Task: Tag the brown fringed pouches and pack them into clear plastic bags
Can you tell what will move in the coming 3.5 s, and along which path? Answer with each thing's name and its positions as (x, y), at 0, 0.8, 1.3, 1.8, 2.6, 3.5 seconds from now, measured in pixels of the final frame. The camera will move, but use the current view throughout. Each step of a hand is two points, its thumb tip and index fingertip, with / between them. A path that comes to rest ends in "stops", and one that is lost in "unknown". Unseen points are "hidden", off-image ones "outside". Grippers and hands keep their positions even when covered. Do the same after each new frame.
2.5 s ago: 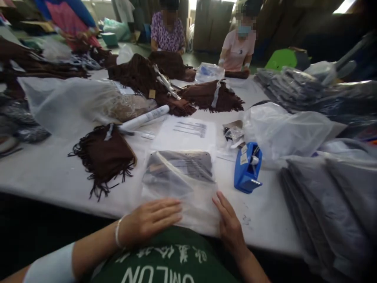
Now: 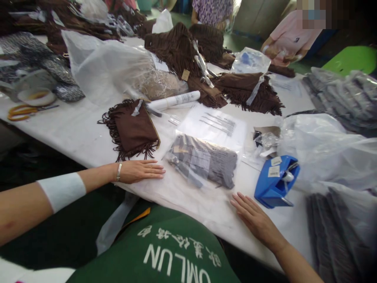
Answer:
pouch in clear plastic bag: (201, 165) (203, 167) (198, 175) (201, 175) (197, 170) (197, 175)
left hand: (147, 175)/(164, 178) (161, 167)/(163, 173) (173, 156)/(173, 150) (197, 168)/(193, 168) stops

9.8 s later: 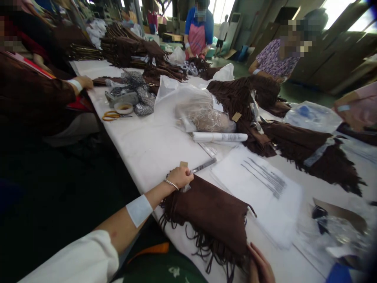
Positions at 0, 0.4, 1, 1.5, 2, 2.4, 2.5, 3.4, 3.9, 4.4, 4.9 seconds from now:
brown fringed pouch with wrist strap: (207, 214) (211, 214) (211, 213) (215, 217) (212, 224) (254, 210) (289, 221) (245, 234) (244, 234) (248, 237) (247, 237)
left hand: (193, 176)/(190, 178) (193, 178)/(189, 179) (194, 194)/(193, 196) (191, 198)/(193, 201) (187, 196)/(190, 202) (217, 193)/(222, 197) (219, 201)/(224, 203) (205, 234)/(202, 237) (213, 172)/(206, 171) unknown
right hand: (250, 260)/(247, 248) (255, 230)/(249, 218) (198, 192)/(191, 183) (195, 199)/(186, 194) (215, 206)/(213, 197) (273, 225)/(269, 214) (280, 239)/(274, 224) (208, 234)/(212, 214) (209, 231)/(209, 213) stops

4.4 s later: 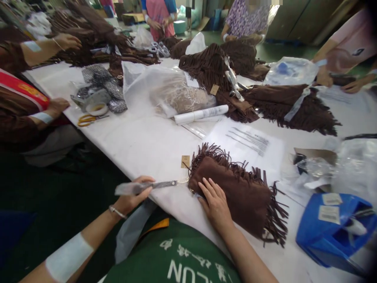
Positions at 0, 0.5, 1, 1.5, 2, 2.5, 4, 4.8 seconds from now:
brown fringed pouch with wrist strap: (234, 193) (233, 194) (232, 191) (233, 191) (233, 192) (236, 193) (234, 197) (242, 210)
right hand: (203, 198)/(200, 184) (203, 196)/(201, 184) (214, 197)/(213, 182) (212, 201)/(213, 186) (200, 212)/(201, 196) (210, 205)/(207, 187) (264, 246)/(253, 232) (329, 244)/(281, 206)

